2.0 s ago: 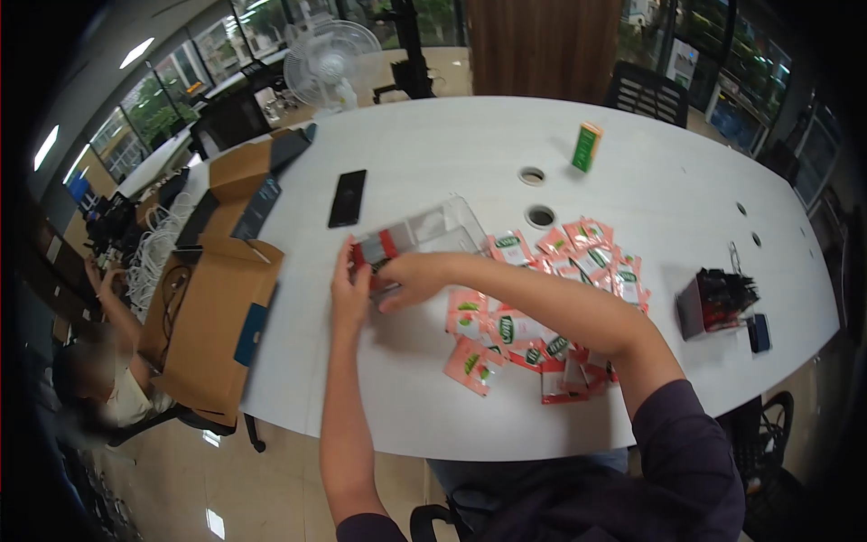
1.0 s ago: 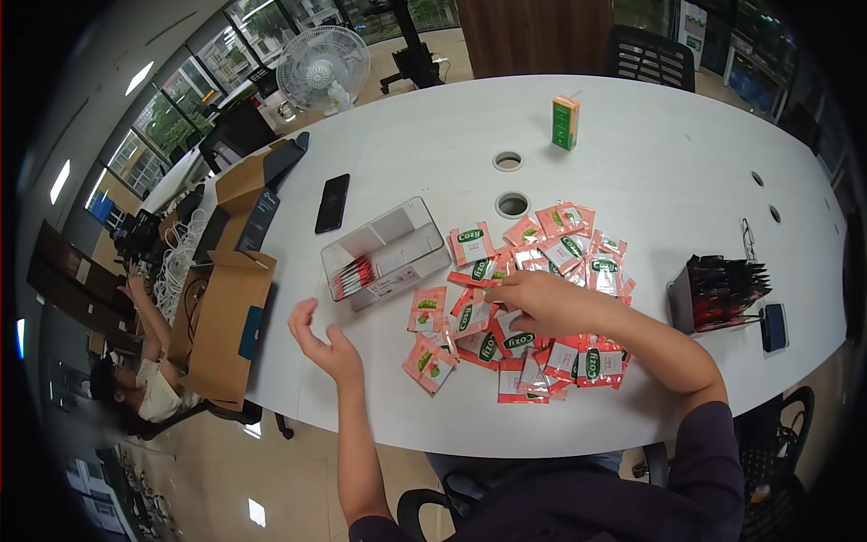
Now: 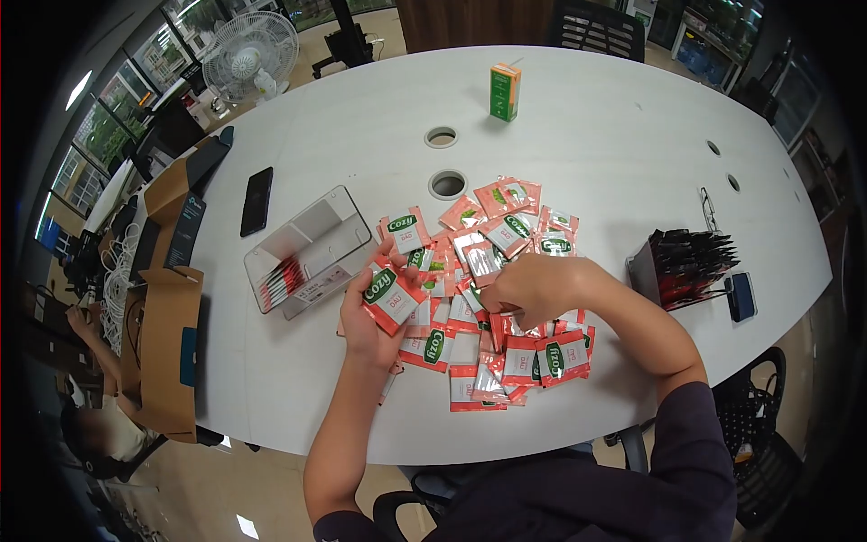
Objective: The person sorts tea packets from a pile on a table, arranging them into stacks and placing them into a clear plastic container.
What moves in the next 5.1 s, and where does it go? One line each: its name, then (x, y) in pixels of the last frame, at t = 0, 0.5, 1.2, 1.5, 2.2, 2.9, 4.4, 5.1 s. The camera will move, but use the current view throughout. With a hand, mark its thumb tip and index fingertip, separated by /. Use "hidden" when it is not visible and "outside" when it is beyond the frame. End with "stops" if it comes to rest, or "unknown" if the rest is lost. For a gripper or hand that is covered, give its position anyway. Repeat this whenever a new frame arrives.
stack of red tea packets: (389, 297) (419, 302) (414, 302) (420, 304) (417, 339) (435, 341) (458, 349) (495, 371)
red tea packet: (490, 301) (424, 271) hidden hidden hidden hidden hidden hidden
left hand: (367, 271)/(387, 242) (390, 295)/(411, 263) (427, 297)/(410, 246) (429, 295)/(426, 256) (379, 272)/(443, 270) (428, 308)/(440, 274) (455, 315)/(463, 276) (496, 353)/(516, 321)
right hand: (526, 324)/(521, 309) (441, 284)/(433, 266) (531, 382)/(498, 355) (520, 367)/(497, 361) (436, 332)/(397, 327) (451, 357)/(396, 288) (558, 363)/(568, 322) (557, 349)/(576, 307)

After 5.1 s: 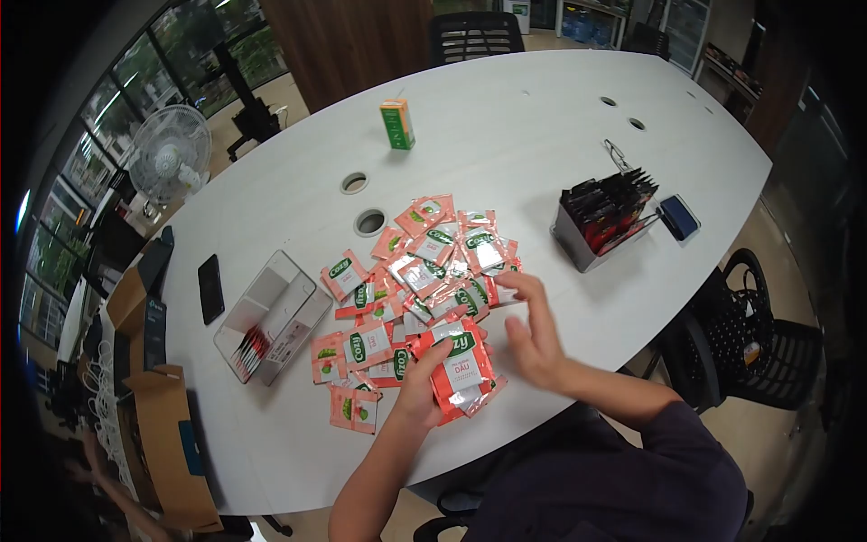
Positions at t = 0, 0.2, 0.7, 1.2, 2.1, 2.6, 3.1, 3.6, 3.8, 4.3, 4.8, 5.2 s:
stack of red tea packets: (458, 363) (437, 357) (426, 364) (431, 372) (399, 329) (306, 380) (254, 428) (259, 433) (258, 434) (219, 395) (240, 344) (247, 351)
red tea packet: hidden (501, 287) (451, 326) hidden hidden hidden hidden hidden hidden hidden hidden hidden
left hand: (451, 345)/(462, 314) (440, 350)/(441, 307) (402, 326)/(433, 308) (415, 328)/(426, 304) (431, 341)/(378, 282) (340, 384)/(300, 349) (271, 431)/(235, 421) (275, 434)/(236, 427) (276, 435)/(236, 427) (240, 398)/(190, 384) (256, 360)/(226, 337) (254, 366)/(230, 346)
right hand: (503, 322)/(503, 279) (519, 309)/(508, 287) (496, 356)/(487, 350) (456, 402)/(406, 342) (440, 338)/(380, 302) (331, 378)/(278, 376) (280, 399)/(249, 367) (263, 389)/(251, 364) (268, 393)/(259, 364) (275, 383)/(248, 353) (258, 353)/(251, 332) (263, 365)/(262, 340)

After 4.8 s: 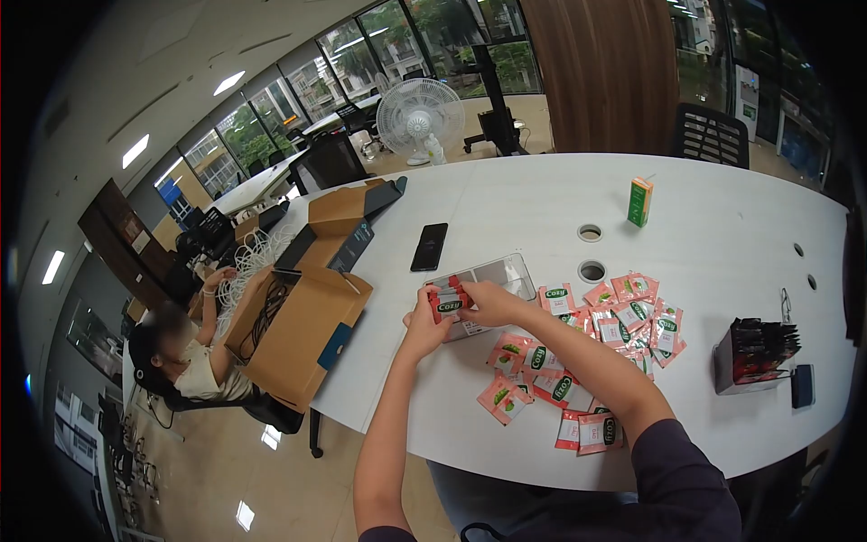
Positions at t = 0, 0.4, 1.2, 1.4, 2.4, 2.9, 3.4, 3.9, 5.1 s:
clear plastic container: (485, 289) (485, 289) (485, 289) (485, 289) (485, 289) (485, 289) (485, 289) (485, 289) (474, 311)
stack of red tea packets: (448, 302) (450, 310) (444, 323) (447, 325) (450, 324) (454, 323) (450, 323) (449, 319) hidden
left hand: (451, 321)/(438, 290) (447, 323)/(437, 298) (440, 336)/(430, 313) (447, 342)/(429, 307) (455, 358)/(434, 306) (460, 353)/(434, 297) (460, 352)/(435, 292) (455, 351)/(433, 296) (404, 304)/(423, 296)
right hand: (459, 316)/(462, 299) (458, 327)/(465, 310) (464, 332)/(462, 323) (471, 353)/(473, 330) (477, 357)/(465, 323) (482, 349)/(468, 309) (471, 357)/(465, 311) (520, 324)/(517, 299) (509, 344)/(508, 335)

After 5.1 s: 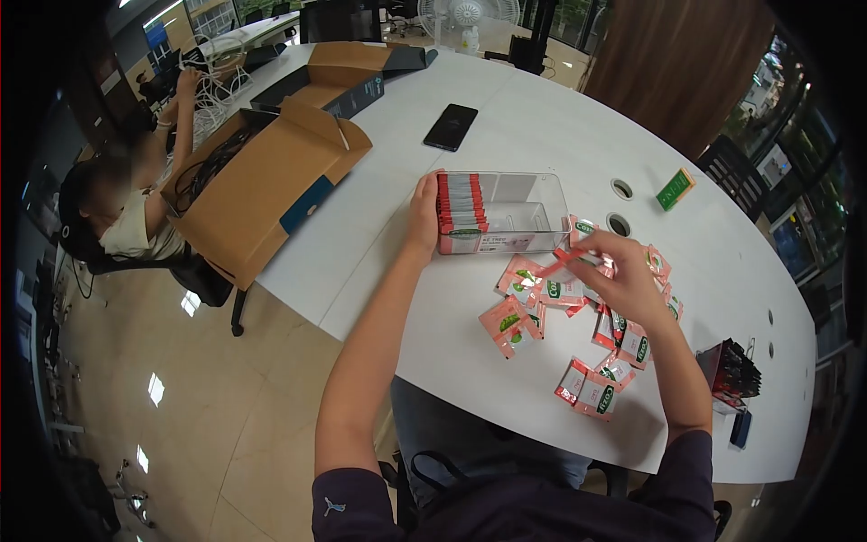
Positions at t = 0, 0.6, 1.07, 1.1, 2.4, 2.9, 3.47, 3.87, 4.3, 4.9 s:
clear plastic container: (501, 213) (501, 211) (502, 212) (502, 213) (520, 214) stops
stack of pink tea packets: hidden hidden hidden hidden (693, 311) (690, 312) (690, 311) (648, 336) (623, 307) (640, 325)
red tea packet: (564, 260) (461, 226) (459, 222) (458, 222) hidden hidden hidden hidden hidden hidden
left hand: (427, 173)/(447, 174) (427, 173)/(449, 174) (425, 174)/(448, 174) (425, 174)/(448, 174) (499, 241)/(491, 193) (599, 315)/(612, 270) (636, 326)/(652, 301) (645, 334)/(646, 318) (620, 281)/(629, 281) (639, 322)/(637, 311)
right hand: (572, 268)/(573, 257) (467, 227)/(466, 212) (468, 245)/(459, 217) (468, 244)/(460, 216) (641, 329)/(652, 309) (679, 325)/(691, 305) (675, 321)/(698, 305) (632, 357)/(659, 326) (670, 341)/(670, 307) (639, 347)/(647, 346)

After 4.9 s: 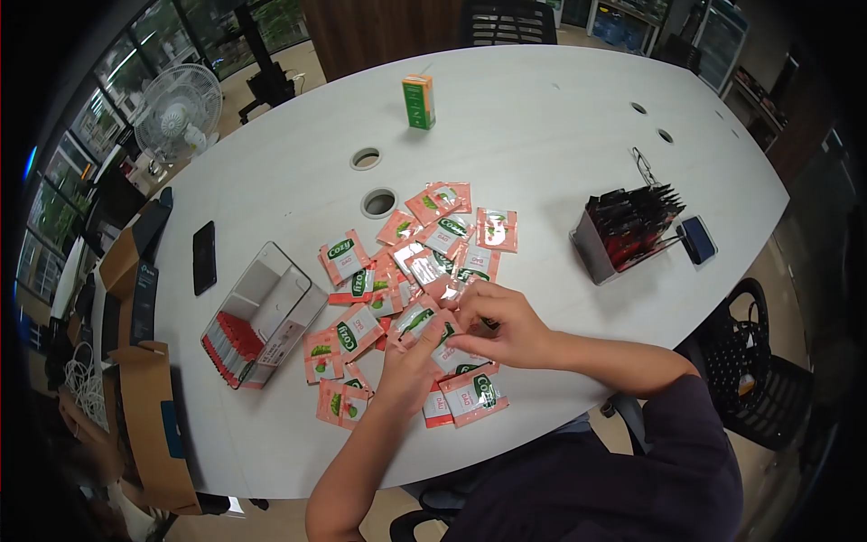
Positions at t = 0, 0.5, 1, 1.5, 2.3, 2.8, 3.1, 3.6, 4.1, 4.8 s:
stack of pink tea packets: (423, 329) (383, 323) (410, 326) (373, 318) (444, 336) (442, 349) (398, 330) (401, 333) (399, 330) (428, 337)
pink tea packet: hidden hidden (477, 299) (477, 299) hidden hidden (477, 303) (473, 319) (471, 342) (460, 352)
left hand: (432, 315)/(434, 290) (389, 320)/(391, 277) (403, 309)/(423, 288) (360, 301)/(376, 278) (436, 320)/(466, 316) (450, 346)/(459, 313) (400, 323)/(416, 281) (407, 324)/(415, 284) (408, 322)/(415, 284) (429, 310)/(449, 308)
right hand: (455, 338)/(463, 329) (476, 330)/(473, 315) (460, 389)/(446, 358) (475, 412)/(454, 395) (468, 368)/(457, 314) (465, 388)/(444, 314) (492, 306)/(474, 260) (488, 320)/(480, 274) (483, 330)/(475, 296) (473, 341)/(471, 330)

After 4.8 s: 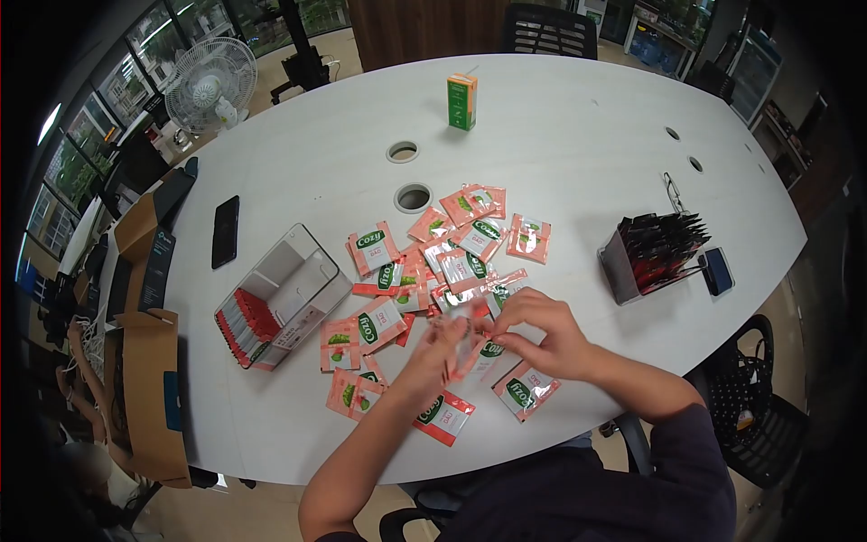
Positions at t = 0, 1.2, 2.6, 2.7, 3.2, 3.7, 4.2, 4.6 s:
stack of pink tea packets: (457, 339) (442, 326) (411, 314) (415, 319) (421, 319) (426, 332) (423, 334) (430, 304)
left hand: (460, 312)/(476, 311) (462, 319)/(452, 294) (361, 299)/(431, 284) (372, 299)/(435, 286) (409, 313)/(425, 283) (429, 340)/(436, 302) (414, 335)/(441, 308) (445, 334)/(412, 264)
right hand: (499, 347)/(498, 336) (472, 364)/(466, 340) (437, 332)/(422, 327) (436, 341)/(424, 338) (431, 373)/(407, 283) (441, 366)/(389, 292) (444, 364)/(389, 304) (444, 330)/(395, 288)

